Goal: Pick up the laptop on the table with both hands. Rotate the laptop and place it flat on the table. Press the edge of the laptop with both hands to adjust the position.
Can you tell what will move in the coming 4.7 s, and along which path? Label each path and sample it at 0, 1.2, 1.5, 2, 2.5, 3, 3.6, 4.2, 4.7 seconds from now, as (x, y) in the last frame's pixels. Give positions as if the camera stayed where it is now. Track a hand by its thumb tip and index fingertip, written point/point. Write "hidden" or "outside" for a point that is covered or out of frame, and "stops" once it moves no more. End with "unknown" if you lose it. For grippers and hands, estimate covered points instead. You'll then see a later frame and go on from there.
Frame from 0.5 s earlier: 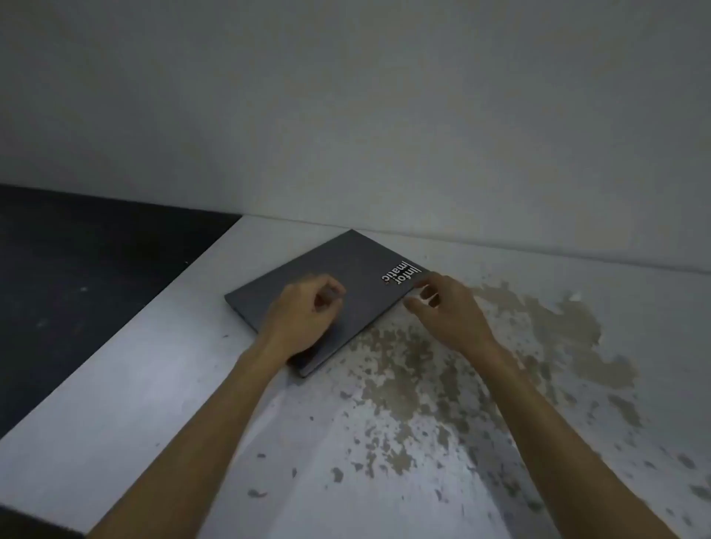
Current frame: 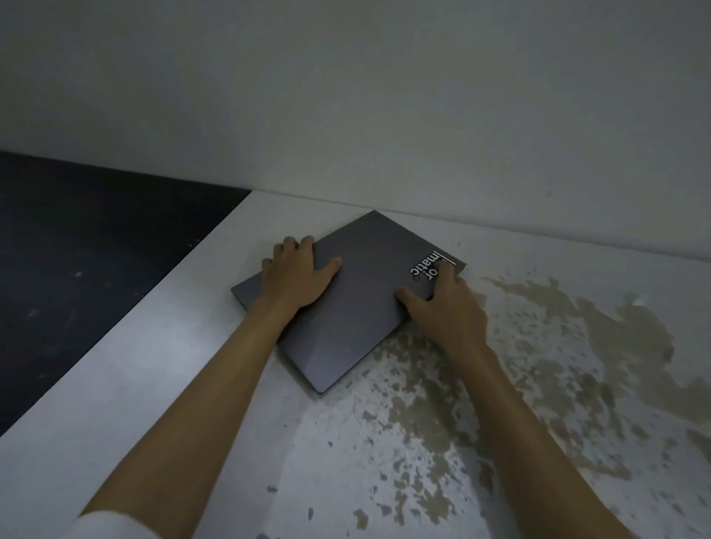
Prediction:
gray laptop with sticker: (350, 295) (480, 324) (521, 316) (517, 309) (534, 342) (534, 350) (528, 352) (550, 363) (541, 329)
left hand: (340, 258)/(311, 243) (428, 276)/(427, 290) (405, 263)/(418, 277) (438, 297)/(434, 303) (447, 300)/(442, 300) (446, 309)/(428, 295) (441, 315)/(417, 316) (501, 431)/(475, 334) (492, 382)/(474, 315)
right hand: (401, 287)/(432, 272) (554, 290)/(554, 296) (603, 306)/(601, 307) (606, 310)/(615, 307) (629, 349)/(628, 351) (630, 352)/(637, 359) (616, 355)/(640, 385) (592, 445)/(620, 356) (572, 403)/(598, 340)

